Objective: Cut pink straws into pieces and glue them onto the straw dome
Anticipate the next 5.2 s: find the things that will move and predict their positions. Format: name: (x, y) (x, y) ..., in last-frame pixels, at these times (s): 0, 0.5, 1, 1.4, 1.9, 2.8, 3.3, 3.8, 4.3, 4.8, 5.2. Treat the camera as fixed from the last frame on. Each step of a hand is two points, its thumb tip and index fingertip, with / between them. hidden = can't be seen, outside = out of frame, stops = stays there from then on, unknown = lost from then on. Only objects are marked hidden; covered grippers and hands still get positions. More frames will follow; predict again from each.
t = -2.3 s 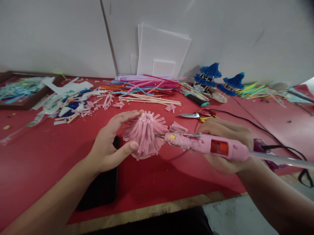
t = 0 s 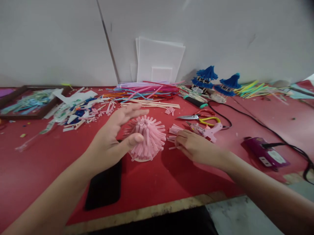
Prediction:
short pink straw piece: (173, 138) (166, 130) (162, 136) (163, 149) (166, 149) (153, 136) (153, 137) (153, 138) hidden hidden hidden
left hand: (143, 135)/(145, 110) (156, 130)/(169, 126) (153, 127)/(156, 132) (154, 134)/(151, 145) (149, 135)/(152, 141) (146, 133)/(146, 114) (151, 134)/(145, 114) (153, 132)/(146, 115) (152, 132)/(145, 115) stops
right hand: (181, 143)/(174, 146) (174, 130)/(175, 129) (162, 144)/(162, 133) (164, 166)/(172, 159) (177, 157)/(181, 153) (163, 148)/(157, 152) (162, 147)/(157, 154) (160, 148)/(156, 152) (154, 146)/(150, 150) (153, 146)/(150, 151) (152, 151)/(149, 151)

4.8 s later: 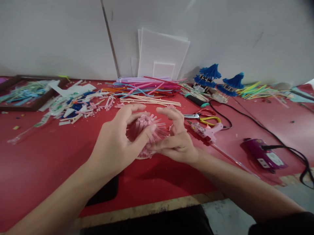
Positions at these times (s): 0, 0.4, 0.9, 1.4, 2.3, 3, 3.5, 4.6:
pink hot glue gun: (207, 131) (207, 131) (207, 131) (207, 131) (206, 133) (215, 142) (200, 148) (198, 139)
left hand: (150, 128)/(144, 110) (151, 128)/(144, 110) (148, 129)/(143, 114) (142, 122)/(141, 107) (148, 131)/(147, 109) (141, 123)/(142, 109) (139, 125)/(140, 111) (137, 124)/(139, 112)
right hand: (152, 144)/(149, 149) (151, 149)/(148, 149) (153, 152)/(149, 150) (210, 128)/(190, 125) (213, 131)/(204, 127) (204, 145)/(199, 141) (193, 149)/(192, 146) (193, 141)/(196, 142)

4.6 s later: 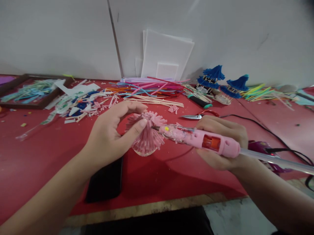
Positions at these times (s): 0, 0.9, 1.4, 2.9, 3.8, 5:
pink hot glue gun: (204, 139) (203, 130) (204, 132) hidden (211, 131) (211, 131)
short pink straw piece: hidden hidden hidden (169, 101) (156, 80) (155, 92)
left hand: (142, 123)/(144, 111) (118, 122)/(128, 112) (116, 120)/(125, 113) (167, 102)/(169, 94) (152, 81)/(151, 87) (144, 88)/(142, 96)
right hand: (198, 141)/(202, 142) (205, 134)/(197, 121) (201, 131)/(192, 128) (172, 102)/(169, 106) (162, 69)/(165, 83) (165, 94)/(173, 91)

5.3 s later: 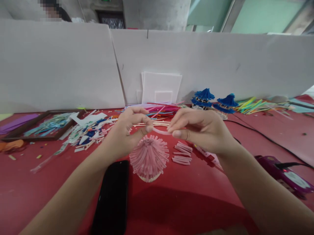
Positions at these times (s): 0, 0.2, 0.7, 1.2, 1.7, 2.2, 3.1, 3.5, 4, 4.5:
pink hot glue gun: (208, 154) (208, 154) (208, 154) (208, 154) (208, 154) (208, 154) (208, 154) (208, 154) (200, 146) (194, 160)
short pink straw piece: (161, 132) (164, 143) (157, 154) (156, 155) (156, 155) hidden hidden hidden hidden hidden
left hand: (152, 126)/(151, 131) (147, 129)/(151, 125) (137, 149)/(137, 136) (137, 154)/(139, 142) (148, 146)/(145, 137) (153, 146)/(148, 135) (154, 145)/(146, 126) (128, 136)/(135, 142) (149, 148)/(146, 135) (144, 148)/(142, 136)
right hand: (170, 135)/(172, 138) (177, 151)/(175, 155) (171, 165)/(165, 165) (171, 164)/(163, 167) (165, 168)/(162, 167) (161, 165)/(156, 165) (163, 168)/(158, 166) (225, 149)/(210, 138) (217, 150)/(208, 145) (206, 169)/(199, 165)

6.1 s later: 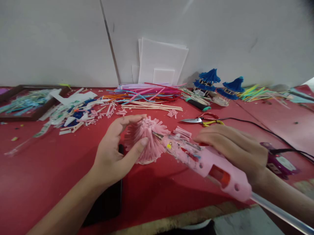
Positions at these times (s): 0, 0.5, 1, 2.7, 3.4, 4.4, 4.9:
pink hot glue gun: (209, 163) (205, 161) (206, 166) (228, 138) stops
short pink straw piece: hidden hidden hidden (180, 127) (176, 143) (168, 137) (158, 137)
left hand: (143, 139)/(142, 119) (142, 141)/(141, 121) (142, 140)/(141, 121) (130, 128)/(135, 117) (155, 137)/(157, 146) (143, 123)/(143, 102) (149, 129)/(149, 114)
right hand: (211, 147)/(198, 145) (206, 146)/(201, 152) (207, 150)/(207, 157) (184, 128)/(182, 130) (164, 155)/(166, 146) (181, 145)/(179, 148) (168, 146)/(165, 151)

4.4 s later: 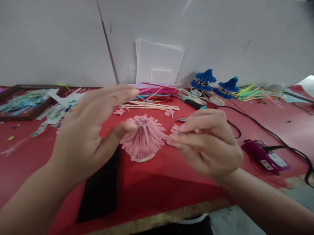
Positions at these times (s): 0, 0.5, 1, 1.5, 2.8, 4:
short pink straw piece: (160, 134) (152, 134) (150, 137) (151, 138) hidden hidden
left hand: (135, 121)/(136, 101) (143, 126)/(143, 112) (147, 128)/(143, 111) (148, 129)/(144, 114) (147, 129)/(144, 113) (117, 119)/(131, 132)
right hand: (172, 141)/(170, 144) (162, 143)/(158, 147) (159, 146)/(158, 149) (160, 147)/(157, 148) (155, 145)/(152, 147) (177, 137)/(174, 138)

